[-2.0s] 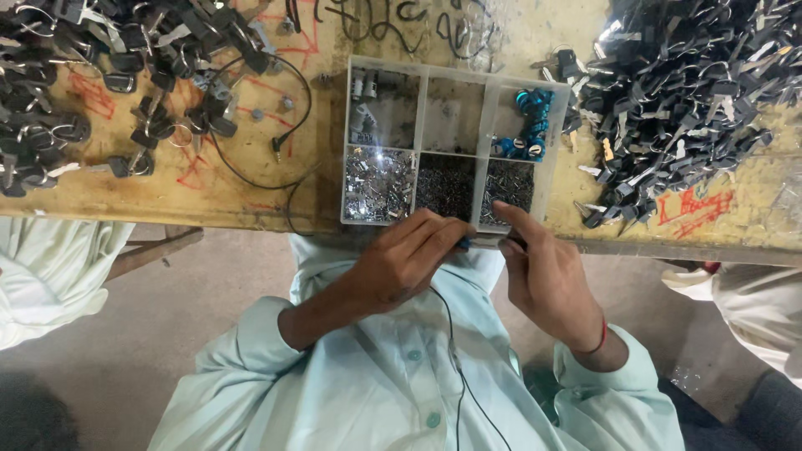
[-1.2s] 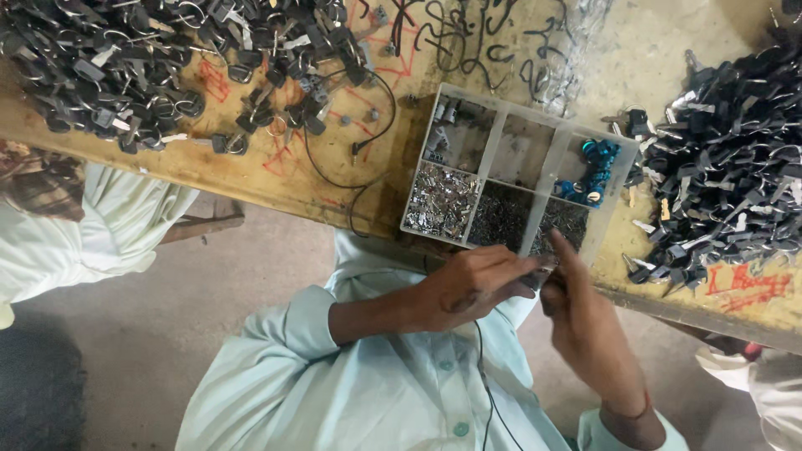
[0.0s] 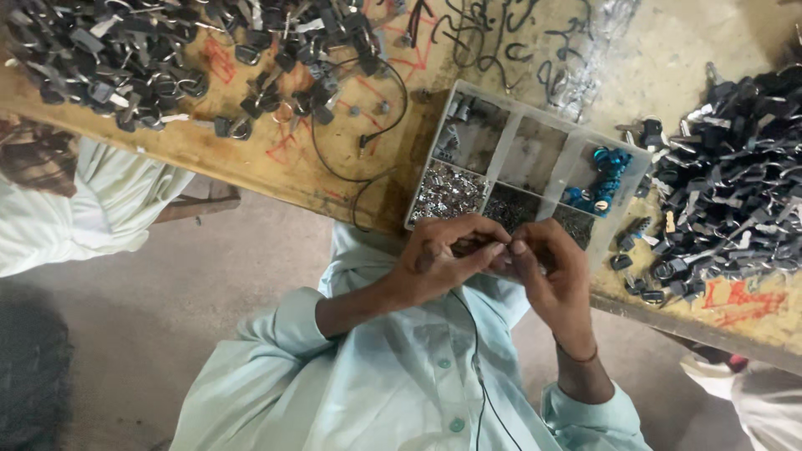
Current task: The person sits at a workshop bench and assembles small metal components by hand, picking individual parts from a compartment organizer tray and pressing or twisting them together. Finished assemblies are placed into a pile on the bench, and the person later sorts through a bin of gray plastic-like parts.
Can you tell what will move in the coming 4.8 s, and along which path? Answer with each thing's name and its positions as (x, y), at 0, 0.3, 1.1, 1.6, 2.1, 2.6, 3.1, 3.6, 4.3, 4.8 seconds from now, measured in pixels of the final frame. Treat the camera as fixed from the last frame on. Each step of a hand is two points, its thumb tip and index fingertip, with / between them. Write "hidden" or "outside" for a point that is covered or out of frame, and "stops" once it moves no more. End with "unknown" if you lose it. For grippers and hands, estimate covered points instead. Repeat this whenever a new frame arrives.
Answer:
left hand: (497, 248)/(505, 237) (507, 255)/(518, 242) (504, 255)/(510, 244) (504, 262)/(509, 245) (516, 262)/(524, 249) (516, 258)/(524, 251) (492, 251)/(497, 249) (499, 258)/(498, 250) (512, 277)/(517, 269) (506, 278)/(511, 273)
right hand: (520, 241)/(520, 233) (526, 254)/(528, 246) (518, 262)/(522, 253) (521, 264)/(527, 250) (525, 258)/(533, 249) (526, 259)/(541, 254) (554, 255)/(567, 252) (561, 248)/(569, 245) (516, 292)/(524, 278) (515, 293)/(518, 286)

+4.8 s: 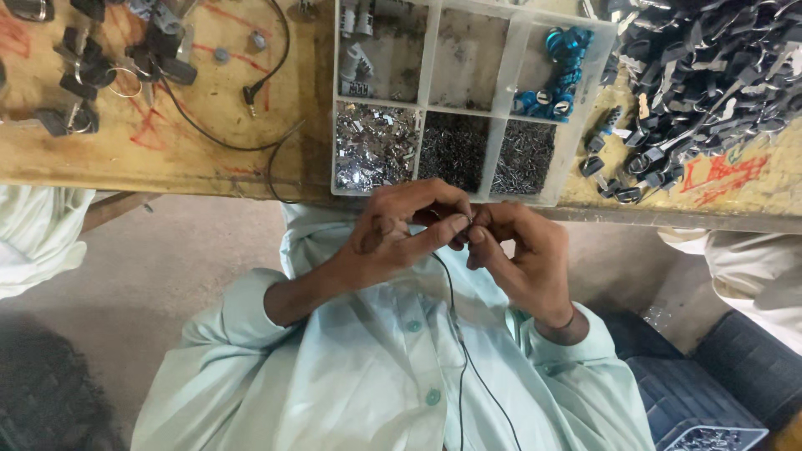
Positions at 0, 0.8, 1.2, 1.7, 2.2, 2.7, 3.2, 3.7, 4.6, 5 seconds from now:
gray lock cylinder: hidden hidden (374, 45) (466, 187) (464, 205) (458, 207) (464, 209) (470, 208) (466, 211) (469, 228)
blue lock cap: hidden hidden hidden hidden hidden hidden hidden (572, 98) (474, 209) (478, 230)
left hand: (458, 224)/(464, 215) (452, 230)/(453, 214) (436, 201)/(444, 199) (449, 196)/(444, 195) (452, 209)/(443, 208) (459, 219)/(460, 197) (454, 221)/(457, 208) (463, 222)/(465, 209) (455, 230)/(457, 221) (464, 235)/(479, 211)
right hand: (474, 232)/(476, 224) (467, 224)/(471, 220) (376, 54)/(375, 25) (468, 192)/(458, 163) (475, 208)/(457, 185) (471, 206)/(464, 176) (574, 60)/(584, 57) (560, 115)/(579, 91) (487, 209)/(497, 197) (511, 220)/(513, 193)

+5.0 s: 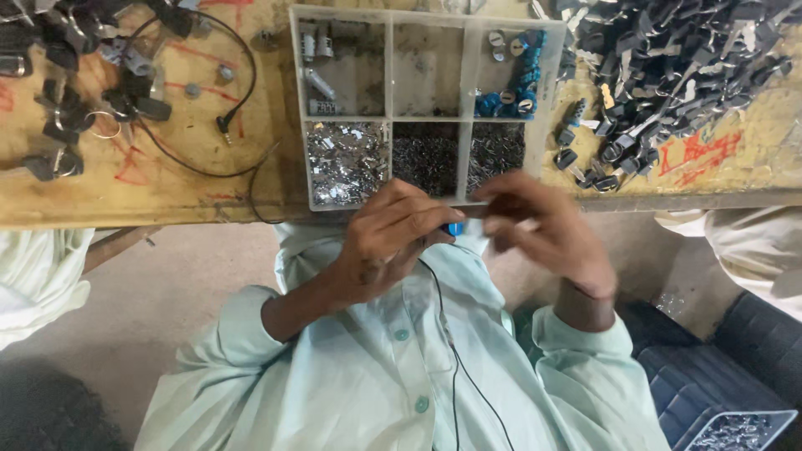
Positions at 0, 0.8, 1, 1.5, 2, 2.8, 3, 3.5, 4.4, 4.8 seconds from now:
black keys with blue-capped lock cylinder: (568, 132) (479, 182) (456, 196) hidden hidden hidden hidden hidden hidden hidden
blue lock cap: (455, 229) (452, 213) hidden hidden hidden hidden hidden hidden hidden hidden
left hand: (443, 236)/(452, 210) (434, 221)/(441, 199) (442, 219)/(439, 192) (359, 186)/(354, 181) (357, 185)/(351, 168) (428, 193)/(431, 178) (427, 186)/(434, 169) (431, 175)/(431, 164) (432, 182)/(432, 168) (436, 180)/(445, 173)
right hand: (489, 216)/(488, 191) (484, 209)/(523, 194) (451, 243)/(477, 200) (476, 122)/(481, 106) (424, 180)/(433, 166) (454, 192)/(459, 187) (456, 184)/(459, 180) (449, 170)/(469, 147) (489, 170)/(499, 164) (460, 187)/(469, 178)

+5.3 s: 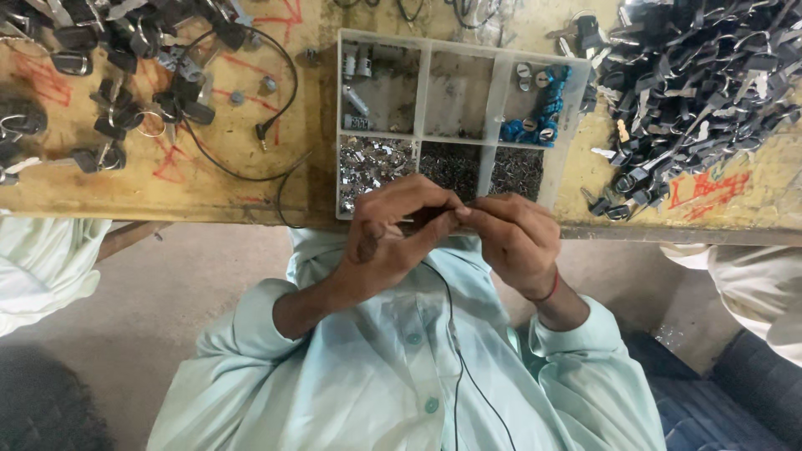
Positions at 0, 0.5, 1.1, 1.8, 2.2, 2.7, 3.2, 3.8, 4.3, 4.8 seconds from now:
gray lock cylinder: (363, 64) (410, 129) (458, 196) (455, 214) (459, 225) (464, 217) (462, 214) (465, 217) (471, 208) (457, 217)
left hand: (454, 221)/(455, 212) (426, 197)/(436, 194) (441, 211)/(443, 208) (448, 219)/(440, 217) (445, 230)/(435, 230) (453, 217)/(442, 219) (453, 220)/(459, 200) (449, 219)/(448, 207) (437, 200)/(443, 200) (446, 213)/(452, 203)
right hand: (471, 216)/(471, 215) (389, 81)/(371, 67) (473, 209)/(455, 174) (480, 219)/(464, 205) (477, 224)/(462, 209) (479, 217)/(473, 204) (463, 224)/(472, 205) (474, 221)/(482, 205) (468, 211)/(474, 186) (465, 216)/(474, 203)

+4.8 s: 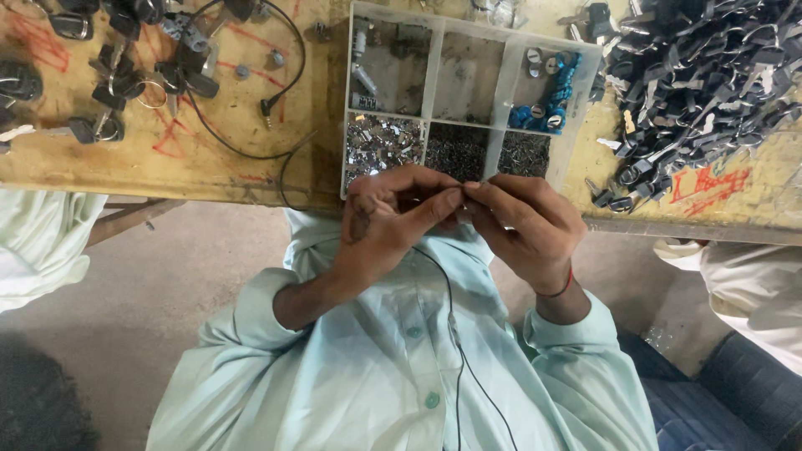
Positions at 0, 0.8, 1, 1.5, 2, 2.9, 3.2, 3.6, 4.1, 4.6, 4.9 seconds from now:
gray lock cylinder: (462, 200) (476, 200) (473, 200) (474, 203) (476, 194) (456, 192) (451, 181) (464, 205) (468, 225) (480, 219) (482, 220)
blue lock cap: hidden hidden hidden hidden (524, 178) (468, 194) (462, 184) (476, 208) (476, 227) (490, 220) (490, 221)
pair of black-headed keys: hidden hidden hidden hidden hidden (593, 106) (593, 145) (523, 213) (515, 215) (506, 216) (504, 223)
left hand: (452, 195)/(458, 186) (461, 205)/(452, 205) (460, 205)/(450, 205) (458, 214)/(462, 194) (461, 214)/(469, 204) (465, 204)/(470, 180) (464, 196)/(463, 172) (468, 213)/(479, 189) (467, 233)/(484, 210) (485, 238)/(491, 203) (485, 236)/(484, 211)
right hand: (470, 200)/(481, 185) (489, 198)/(482, 180) (486, 204)/(479, 182) (479, 207)/(479, 180) (538, 164)/(532, 150) (587, 112)/(617, 96) (593, 157)/(608, 134) (533, 210)/(515, 198) (520, 238)/(498, 183) (512, 228)/(511, 187) (511, 223)/(505, 173)

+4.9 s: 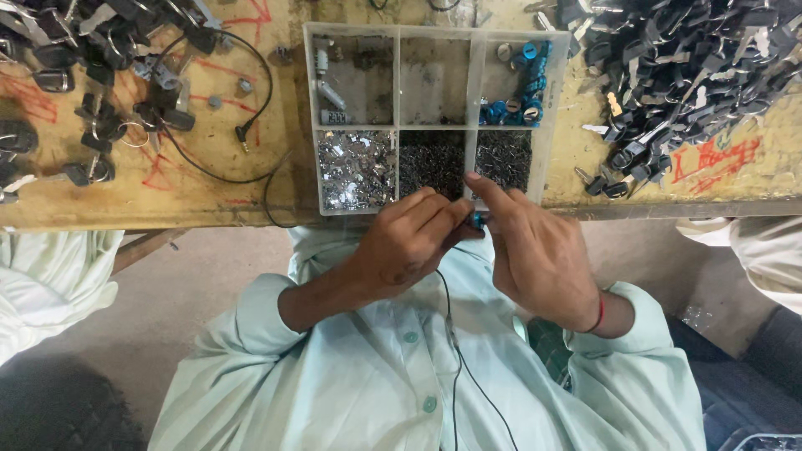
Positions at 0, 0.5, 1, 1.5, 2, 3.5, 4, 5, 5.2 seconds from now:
gray lock cylinder: (469, 219) (470, 221) (563, 112) (561, 105) (561, 105) hidden hidden hidden hidden
blue lock cap: (477, 219) (477, 221) (566, 119) stops
pair of black-headed keys: (493, 220) (489, 225) (578, 131) stops
left hand: (472, 236)/(468, 211) (463, 235)/(474, 198) (366, 194)/(358, 183) (347, 192)/(339, 180) (373, 201)/(369, 183) (433, 217)/(435, 201) (435, 229)/(437, 214) (437, 218)/(445, 211) (440, 218)/(449, 209)
right hand: (497, 221)/(481, 171) (475, 257)/(493, 173) (572, 123)/(572, 112) (429, 192)/(423, 176) (428, 207)/(427, 195) (458, 208)/(480, 179) (459, 215)/(474, 182) (457, 229)/(463, 221) (459, 231)/(465, 221)

